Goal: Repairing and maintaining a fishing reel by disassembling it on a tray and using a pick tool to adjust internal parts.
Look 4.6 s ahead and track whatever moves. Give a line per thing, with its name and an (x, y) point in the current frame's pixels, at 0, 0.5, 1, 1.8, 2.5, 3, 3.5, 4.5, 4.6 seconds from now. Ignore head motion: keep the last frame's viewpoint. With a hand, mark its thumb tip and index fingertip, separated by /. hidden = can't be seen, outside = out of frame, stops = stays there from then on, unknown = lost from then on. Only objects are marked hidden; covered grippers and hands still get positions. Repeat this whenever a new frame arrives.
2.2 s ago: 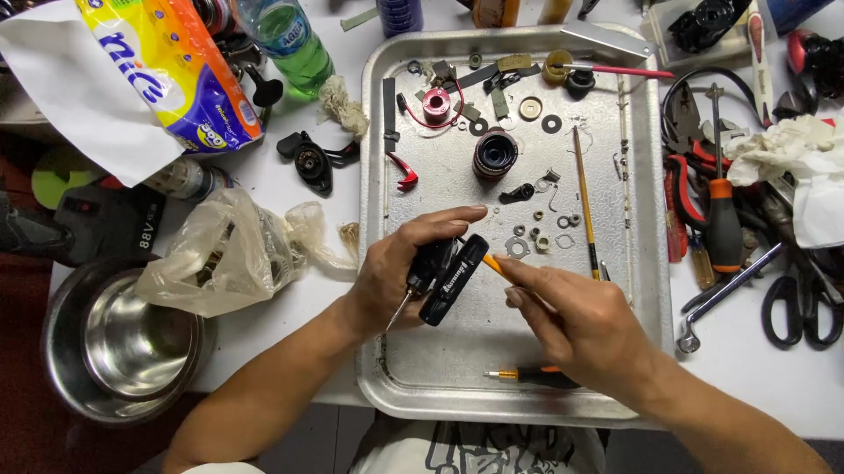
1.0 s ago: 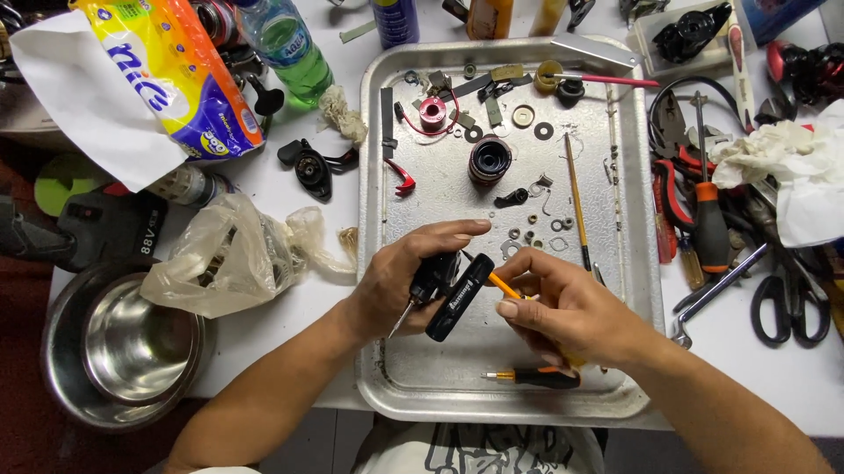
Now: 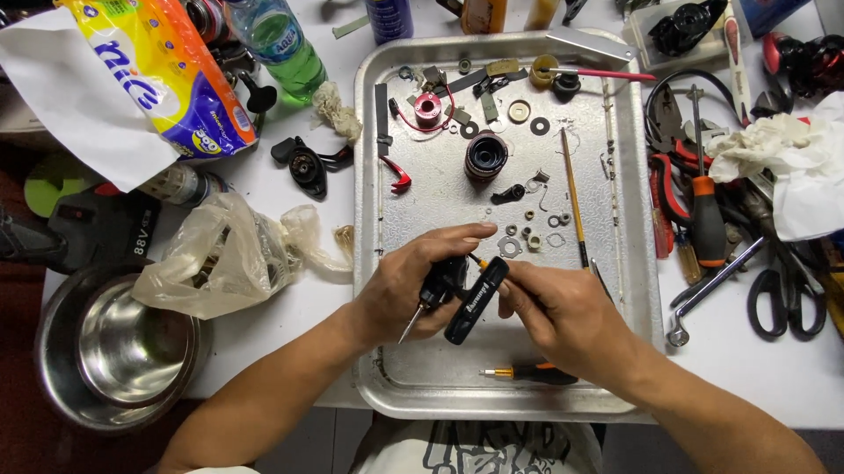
black fishing reel body: (446, 282) (445, 290) (412, 240) (411, 230) (413, 236) (418, 248) (414, 253) (424, 278) (424, 279)
yellow-orange screwdriver: (512, 284) (532, 316) (535, 266) (501, 266) (499, 267) (496, 268) (499, 275) (488, 270) (496, 279)
left hand: (469, 285)/(476, 247) (482, 300)/(484, 257) (425, 268)/(429, 217) (429, 246)/(427, 207) (438, 254)/(435, 214) (446, 259)/(431, 225) (446, 260)/(431, 229) (453, 299)/(438, 243) (457, 298)/(440, 243)
right hand: (502, 286)/(488, 279) (506, 285)/(480, 309) (527, 272)/(497, 238) (510, 296)/(491, 246) (508, 298)/(487, 252) (510, 299)/(486, 251) (513, 302)/(488, 257) (506, 305)/(483, 259) (507, 307)/(481, 261)

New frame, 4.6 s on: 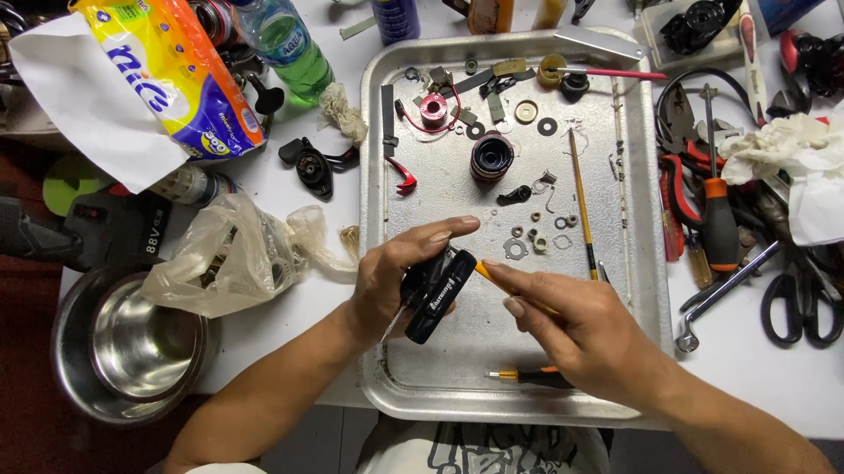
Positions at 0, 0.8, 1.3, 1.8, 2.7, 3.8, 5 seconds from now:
black fishing reel body: (426, 282) (428, 281) (430, 277) (429, 282) (427, 247) (419, 247) (432, 269)
yellow-orange screwdriver: (500, 282) (508, 290) (509, 291) (520, 302) (563, 226) (516, 295) (499, 287)
left hand: (459, 301)/(442, 246) (459, 293)/(441, 252) (463, 287)/(444, 248) (462, 295)/(442, 252) (442, 262)/(436, 230) (449, 262)/(435, 219) (457, 279)/(434, 247)
right hand: (511, 310)/(485, 264) (514, 300)/(481, 275) (510, 298)/(482, 274) (514, 288)/(480, 285) (559, 240)/(542, 220) (527, 297)/(486, 284) (499, 312)/(479, 262)

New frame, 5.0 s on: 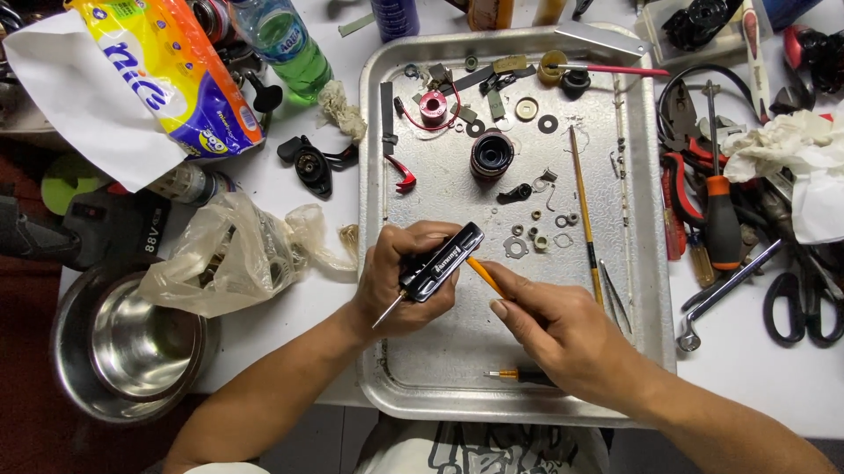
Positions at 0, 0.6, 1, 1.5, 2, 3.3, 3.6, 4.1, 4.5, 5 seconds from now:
black fishing reel body: (430, 267) (423, 258) (429, 276) (435, 282) (431, 277) (438, 284) (439, 280) (430, 283) (436, 285) (434, 267)
left hand: (455, 278)/(432, 245) (449, 274)/(426, 239) (453, 281)/(436, 249) stops
right hand: (498, 310)/(478, 260) (495, 316)/(466, 272) (498, 316)/(461, 270) (499, 316)/(470, 266) (499, 313)/(460, 268) (497, 315)/(482, 264) (498, 314)/(477, 267) (497, 312)/(455, 275) (495, 312)/(466, 268) (504, 298)/(471, 268)

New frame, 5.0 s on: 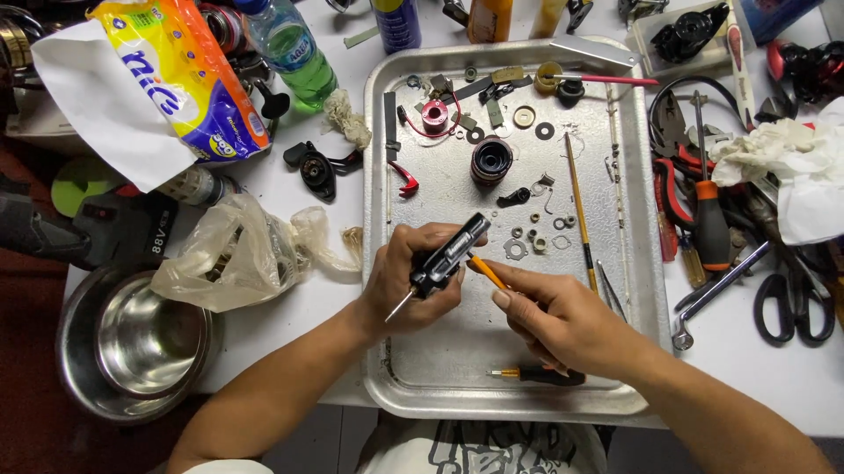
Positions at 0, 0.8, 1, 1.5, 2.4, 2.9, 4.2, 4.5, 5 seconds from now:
black fishing reel body: (437, 266) (462, 284) (463, 259) (454, 246) (443, 224) (444, 218) (390, 183) (372, 161) (382, 156)
yellow-orange screwdriver: (498, 282) (557, 242) (568, 223) (575, 218) (582, 225) (578, 234) (563, 234) stops
left hand: (464, 274)/(442, 253) (489, 312)/(487, 271) (476, 286)/(483, 244) (448, 232)/(477, 224) (430, 223)/(461, 202) (439, 218)/(465, 195) (349, 157)/(408, 156) (344, 149)/(374, 123) (376, 168)/(369, 110)
right hand: (504, 296)/(472, 268) (529, 264)/(522, 241) (539, 243)/(535, 236) (550, 229)/(541, 217) (554, 233)/(555, 208) (554, 235)/(550, 217) (545, 238)/(547, 222) (542, 238)/(550, 219) (548, 233)/(550, 218)

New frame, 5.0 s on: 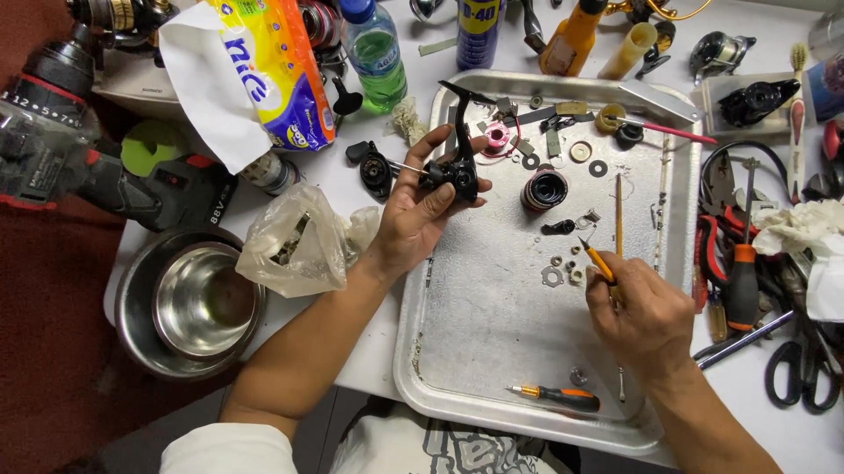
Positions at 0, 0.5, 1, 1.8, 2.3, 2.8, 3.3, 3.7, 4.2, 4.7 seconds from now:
black fishing reel body: (456, 176) (459, 188) (455, 190) (445, 182) (445, 185) (445, 186) (447, 189) (446, 187) (447, 188) (480, 218)
yellow-orange screwdriver: (604, 269) (592, 265) (534, 311) (451, 280) (449, 297) (465, 290) (428, 302) (424, 308) (437, 314) (571, 261)
left hand: (451, 188)/(450, 131) (449, 200)/(464, 149) (432, 176)/(467, 143) (395, 160)/(456, 137) (396, 160)/(459, 138) (396, 161)/(460, 139) (395, 162)/(460, 140) (394, 161)/(462, 139) (399, 164)/(462, 140) (462, 217)/(495, 171)
right hand: (594, 271)/(598, 256) (585, 272)/(585, 252) (534, 308)/(526, 282) (453, 268)/(451, 264) (460, 279)/(436, 263) (472, 274)/(450, 259) (443, 278)/(429, 272) (438, 281)/(434, 274) (443, 283)/(448, 281) (524, 253)/(524, 244)

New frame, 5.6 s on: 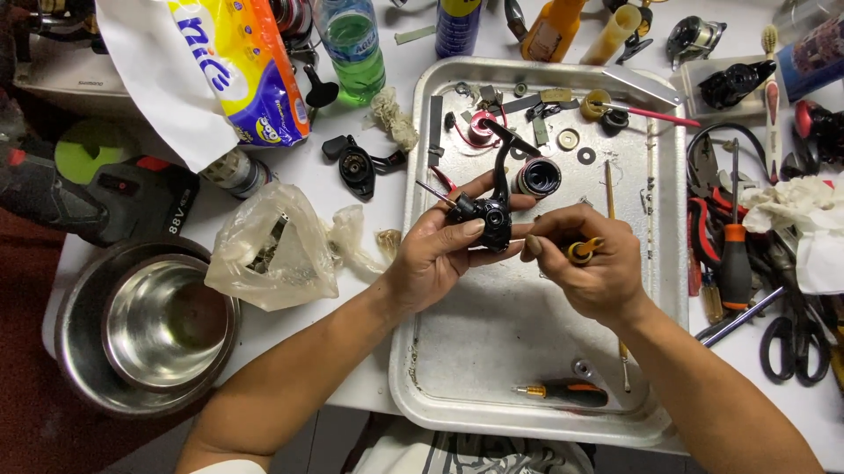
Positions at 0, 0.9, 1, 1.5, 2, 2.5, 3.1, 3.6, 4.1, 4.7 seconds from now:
yellow-orange screwdriver: (582, 250) (571, 250) (578, 248) (578, 244) (568, 246) (560, 245) (561, 237) stops
left hand: (478, 223)/(500, 173) (480, 220)/(504, 177) (480, 220)/(503, 175) (480, 219)/(501, 174) (486, 224)/(508, 178) (485, 224)/(502, 177) (493, 233)/(510, 178) (481, 221)/(506, 178) stops
right hand: (527, 237)/(528, 231) (522, 251)/(522, 244) (520, 245)/(521, 238) (523, 253)/(524, 244) (518, 254)/(515, 248) (516, 253)/(512, 243) (512, 253)/(522, 223) (517, 251)/(523, 222) stops

